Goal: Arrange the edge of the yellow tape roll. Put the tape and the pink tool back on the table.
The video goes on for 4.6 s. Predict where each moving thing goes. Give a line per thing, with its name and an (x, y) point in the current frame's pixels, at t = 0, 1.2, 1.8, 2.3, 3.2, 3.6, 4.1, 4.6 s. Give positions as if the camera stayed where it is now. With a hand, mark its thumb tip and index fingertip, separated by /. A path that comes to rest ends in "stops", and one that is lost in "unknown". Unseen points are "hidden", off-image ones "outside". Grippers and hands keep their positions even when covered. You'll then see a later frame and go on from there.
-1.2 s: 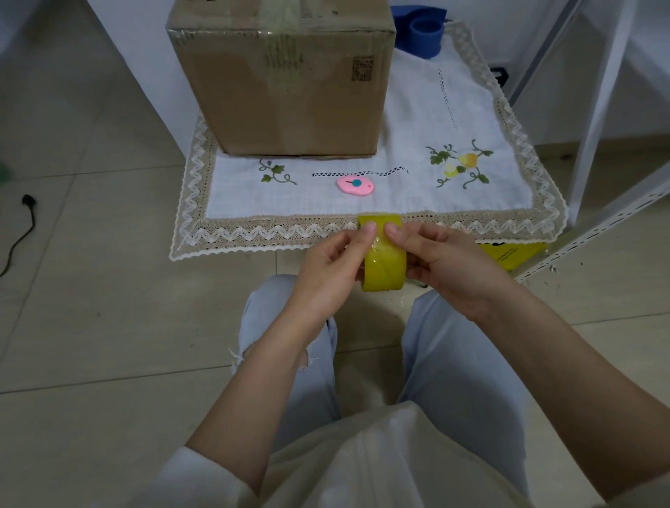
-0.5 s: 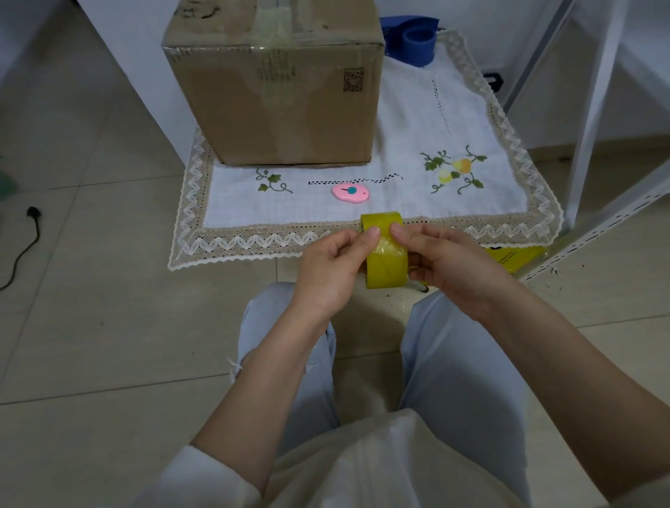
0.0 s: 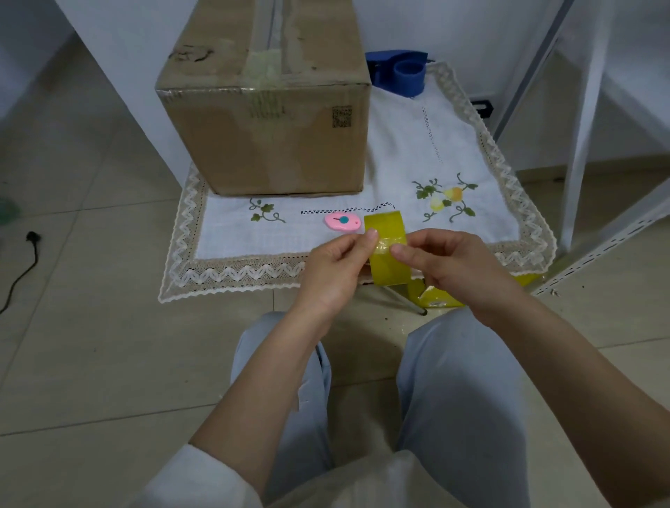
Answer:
yellow tape roll: (387, 248) (414, 113) (415, 115) (415, 115) (415, 115) (419, 109) (408, 108) (401, 109)
small pink cutter: (342, 222) (342, 222) (341, 221) (341, 226) (452, 107) (461, 100) (448, 115) (443, 122)
left hand: (373, 230)/(387, 248) (346, 197)/(348, 189) (357, 239)/(325, 197) (353, 247)/(319, 204) (431, 159)/(411, 134) (438, 136)/(430, 99) (403, 113)/(404, 107) (393, 130)/(392, 100)
right hand: (394, 248)/(394, 252) (405, 137)/(409, 112) (344, 217)/(351, 203) (338, 236)/(342, 221) (443, 116)/(453, 108) (455, 103)/(465, 105) (443, 114)/(454, 112) (436, 124)/(450, 117)

